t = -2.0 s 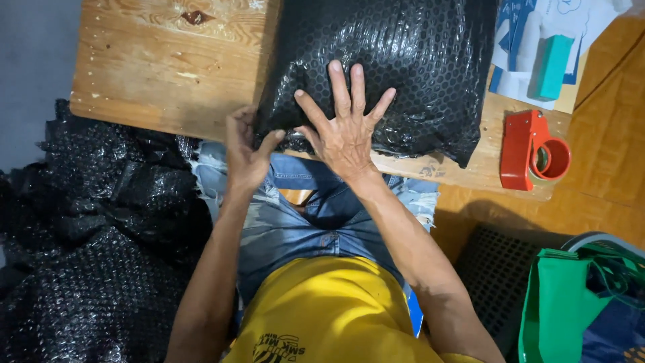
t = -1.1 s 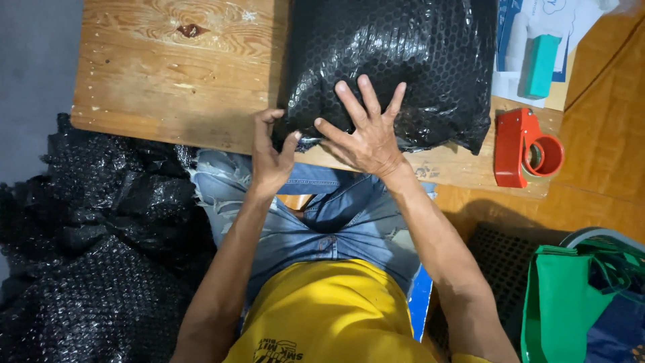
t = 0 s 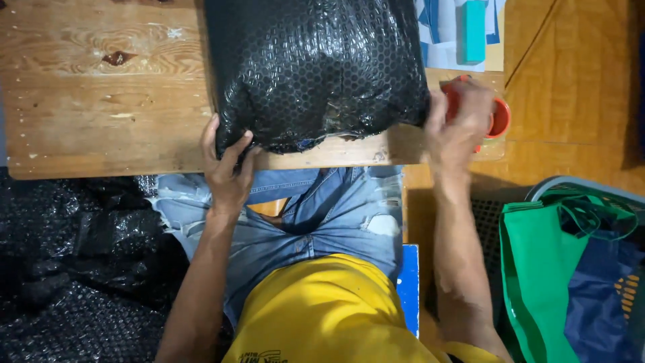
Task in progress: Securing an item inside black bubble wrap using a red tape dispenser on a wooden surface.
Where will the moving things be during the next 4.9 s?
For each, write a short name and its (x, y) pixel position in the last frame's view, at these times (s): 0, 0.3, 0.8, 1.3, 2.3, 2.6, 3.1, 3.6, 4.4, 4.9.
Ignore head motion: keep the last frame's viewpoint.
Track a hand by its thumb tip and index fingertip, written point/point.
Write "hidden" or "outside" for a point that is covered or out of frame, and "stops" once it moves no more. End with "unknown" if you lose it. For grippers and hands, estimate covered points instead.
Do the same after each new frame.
red tape dispenser: (478, 111) (475, 103) (416, 199) (353, 228) (333, 231) (331, 236) (336, 227) (348, 212) (479, 124) (473, 116)
strip of clear tape: hidden hidden hidden hidden hidden hidden hidden (347, 203) (355, 190) (324, 178)
left hand: (259, 144)/(253, 133) (259, 144)/(252, 133) (333, 201)/(331, 177) (330, 197)/(332, 185) (295, 175)/(283, 166) (275, 167)/(265, 164) (325, 213)/(312, 195) (360, 253)/(375, 244) (351, 195)/(348, 164) (309, 175)/(307, 152)
right hand: (431, 88)/(446, 86) (450, 117)/(476, 115) (412, 206)/(414, 209) (352, 243)/(356, 237) (326, 258)/(344, 241) (325, 262)/(343, 244) (327, 252)/(342, 240) (345, 243)/(358, 234) (450, 138)/(483, 140) (420, 152)/(429, 145)

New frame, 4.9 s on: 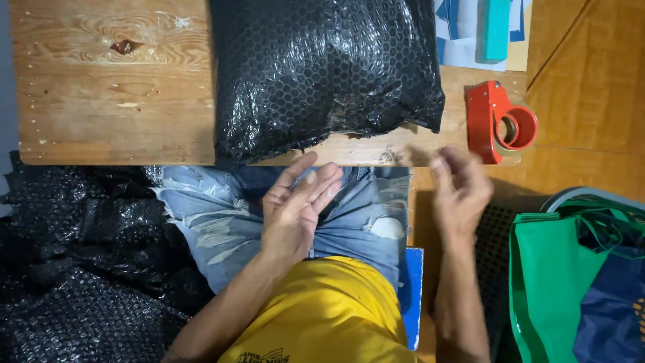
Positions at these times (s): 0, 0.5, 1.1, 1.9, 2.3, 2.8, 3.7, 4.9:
strip of clear tape: (329, 182) (349, 243) (350, 223) (381, 201) (368, 187) (319, 232) (334, 200) (306, 189)
left hand: (313, 177)/(313, 154) (352, 315)/(354, 264) (346, 295)/(354, 271) (258, 187)/(289, 163) (241, 181)/(298, 170) (273, 203)/(290, 180) (254, 145)/(209, 107) (284, 175)/(267, 167)
right hand: (433, 159)/(443, 152) (372, 206)/(353, 221) (356, 209)/(351, 206) (349, 208)/(383, 197) (356, 189)/(357, 198) (336, 247)/(336, 251) (339, 197)/(344, 173) (313, 190)/(312, 170)

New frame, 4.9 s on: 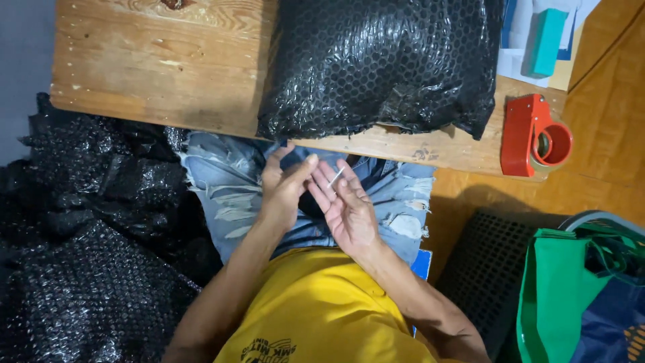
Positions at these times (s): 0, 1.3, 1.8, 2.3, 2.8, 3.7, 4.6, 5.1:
strip of clear tape: (333, 178) (327, 175) (316, 150) (306, 143) (304, 144) (300, 153) stops
left hand: (311, 160)/(291, 149) (291, 180)/(275, 146) (270, 139)/(264, 100) (272, 143)/(272, 105) (276, 149)/(281, 103) (286, 142)/(281, 120) (307, 143)/(286, 97) (301, 126)/(297, 122)
right hand: (341, 180)/(340, 159) (338, 167)/(335, 171) (322, 142)/(320, 144) (315, 139)/(323, 128) (311, 141)/(320, 131) (302, 157)/(312, 147) (311, 167)/(312, 161) (310, 165)/(310, 161)

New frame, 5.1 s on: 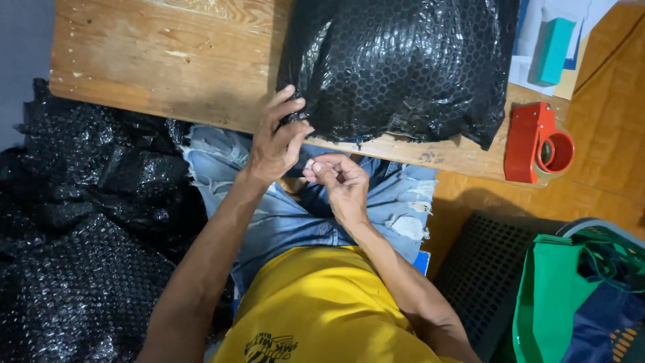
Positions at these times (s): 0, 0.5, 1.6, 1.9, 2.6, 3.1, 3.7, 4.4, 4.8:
strip of clear tape: (308, 156) (308, 151) (305, 129) (301, 125) (297, 109) hidden hidden hidden hidden
left hand: (312, 126)/(309, 122) (299, 126)/(314, 120) (303, 120)/(304, 120) (304, 118)/(284, 126) (304, 107)/(282, 104) (294, 106)/(284, 107) (281, 108)/(283, 103) (278, 133)/(284, 134) (298, 126)/(286, 121)
right hand: (316, 166)/(316, 161) (317, 158)/(320, 151) (299, 122)/(346, 70) (297, 120)/(349, 72) (295, 106)/(345, 75) (299, 106)/(337, 76) (294, 98)/(337, 73) (299, 103)/(336, 83) (297, 105)/(336, 84)

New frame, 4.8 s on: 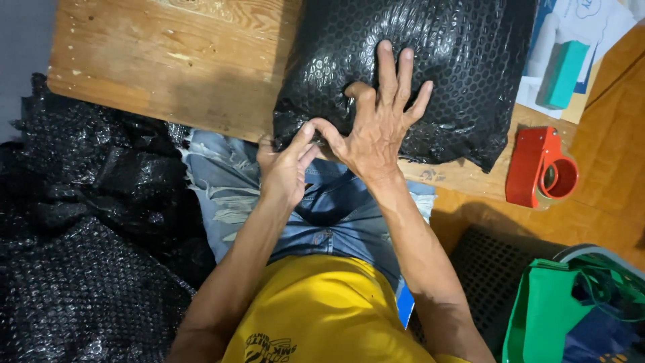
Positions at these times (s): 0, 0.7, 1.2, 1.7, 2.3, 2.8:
left hand: (306, 135)/(294, 128) (301, 127)/(290, 123) (302, 125)/(293, 123) (304, 129)/(292, 127) (301, 118)/(290, 114) (312, 111)/(296, 117)
right hand: (308, 115)/(347, 95) (315, 118)/(349, 90) (305, 131)/(345, 92) (306, 128)/(349, 90) (317, 126)/(353, 87) (321, 122)/(319, 147)

